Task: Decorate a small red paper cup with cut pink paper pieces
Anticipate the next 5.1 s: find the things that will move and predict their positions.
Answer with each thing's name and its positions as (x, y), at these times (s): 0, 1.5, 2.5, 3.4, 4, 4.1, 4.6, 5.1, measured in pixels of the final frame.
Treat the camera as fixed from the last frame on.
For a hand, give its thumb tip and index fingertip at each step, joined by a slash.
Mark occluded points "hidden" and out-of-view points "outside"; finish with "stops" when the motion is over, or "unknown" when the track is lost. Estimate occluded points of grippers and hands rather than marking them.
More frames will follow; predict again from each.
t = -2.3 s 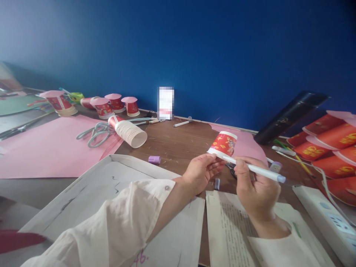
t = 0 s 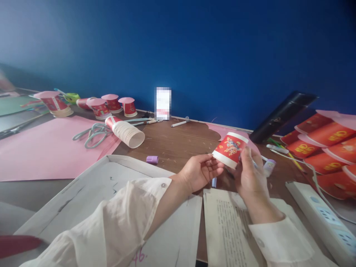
small red paper cup: (230, 150) (218, 144) stops
white marker pen: (254, 163) (243, 164) (247, 165) (250, 164) (253, 164) (251, 165) (249, 166) (247, 166)
right hand: (244, 147)/(241, 146) (232, 160)/(227, 156) (235, 158)/(230, 155) (237, 158)/(232, 156) (238, 158)/(234, 157) (237, 158)/(233, 158) (235, 159)/(231, 158) (233, 160)/(229, 158)

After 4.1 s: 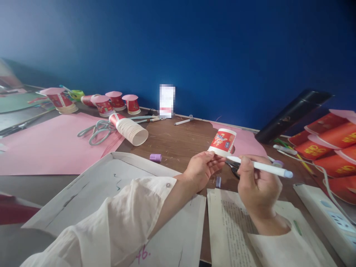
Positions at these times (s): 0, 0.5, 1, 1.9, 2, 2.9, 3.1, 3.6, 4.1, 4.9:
small red paper cup: (223, 142) (223, 143) (225, 143) (229, 145) (234, 149) (226, 146) (223, 144) (223, 143) (225, 143) (242, 151)
white marker pen: (259, 165) (257, 167) (254, 167) (264, 160) (256, 157) (266, 160) (265, 163) (250, 164) (268, 164) (275, 161)
left hand: (214, 153)/(218, 154) (213, 152)/(218, 154) (215, 154)/(220, 155) (215, 153)/(220, 156) (217, 156)/(223, 158) (221, 157)/(225, 159) (218, 155)/(222, 158) (220, 155)/(224, 157) (222, 156)/(226, 158) (234, 168)/(239, 167)
right hand: (245, 158)/(239, 158) (242, 159)/(237, 158) (240, 160)/(235, 158) (256, 150)/(256, 144) (247, 149)/(245, 145) (257, 150)/(261, 144) (257, 155)/(250, 146) (238, 161)/(232, 154) (255, 156)/(248, 151) (270, 147)/(256, 145)

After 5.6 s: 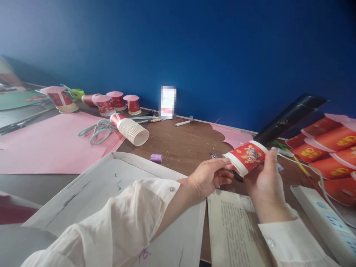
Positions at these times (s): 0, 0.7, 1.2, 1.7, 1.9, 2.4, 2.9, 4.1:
small red paper cup: (246, 157) (241, 150) (241, 152) (242, 154) (242, 154) (242, 156) hidden (214, 161)
white marker pen: (278, 163) hidden hidden (278, 163) (278, 164) (274, 162) hidden (232, 158)
left hand: (231, 157)/(232, 165) (228, 161)/(233, 162) (242, 166)/(239, 169) (243, 167)/(239, 170) (243, 169)/(239, 171) (239, 171)/(239, 170) (215, 156)/(212, 143) (206, 147)/(208, 141)
right hand: (278, 148)/(252, 146) (279, 149)/(263, 145) (275, 149)/(261, 144) (273, 149)/(257, 145) (273, 150)/(259, 145) (269, 150)/(265, 145) unknown

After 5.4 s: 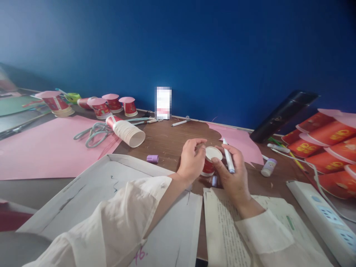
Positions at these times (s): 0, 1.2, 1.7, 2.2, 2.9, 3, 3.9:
white marker pen: (228, 156) (253, 154) (253, 155) (274, 156) (252, 160) (251, 160) (242, 161)
light blue marker cap: (215, 181) hidden hidden (231, 180) stops
left hand: (202, 146)/(205, 142) (214, 185)/(217, 186) (212, 184)/(218, 180) (230, 181)/(225, 181) (228, 183)/(226, 184) (228, 184)/(226, 185) (233, 185)/(230, 190)
right hand: (213, 159)/(223, 146) (245, 146)/(245, 143) (244, 148)/(244, 143) (269, 150)/(260, 162) (242, 155)/(239, 163) (241, 156)/(238, 162) (232, 162)/(233, 171)

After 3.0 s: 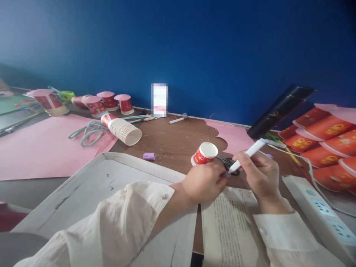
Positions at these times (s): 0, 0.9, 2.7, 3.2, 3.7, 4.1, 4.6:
white marker pen: (246, 156) (238, 157) (262, 153) stops
light blue marker cap: (227, 174) (228, 176) (244, 177) (244, 177) (244, 177) hidden hidden
purple and white glue stick: (269, 157) (269, 157) (269, 157) (254, 151) (245, 148) (239, 146) (235, 146)
left hand: (224, 180)/(222, 181) (229, 181)/(226, 186) (237, 190)/(239, 181) (238, 196)/(245, 188) (225, 163)/(205, 131) (218, 162)/(204, 138) (216, 161)/(208, 145)
right hand: (236, 152)/(234, 158) (228, 158)/(229, 167) unknown

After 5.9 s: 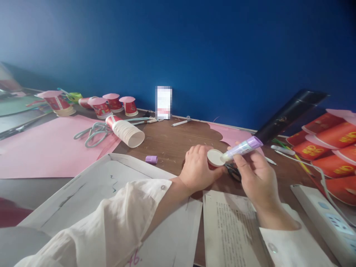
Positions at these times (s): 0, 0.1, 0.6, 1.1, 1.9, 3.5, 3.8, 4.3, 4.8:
left hand: (222, 167)/(213, 150) (222, 167)/(213, 150) (221, 170)/(212, 143) (222, 169)/(212, 144) (220, 170)/(213, 147) (224, 170)/(210, 141) (221, 168)/(212, 143) (221, 171)/(211, 138) (217, 168)/(207, 139)
right hand: (235, 154)/(232, 145) (236, 153)/(233, 146) (244, 151)/(241, 142) (245, 147)/(240, 142) (241, 152)/(237, 142) (243, 153)/(241, 141) (237, 152)/(237, 140) (242, 151)/(242, 140) (233, 155)/(235, 142)

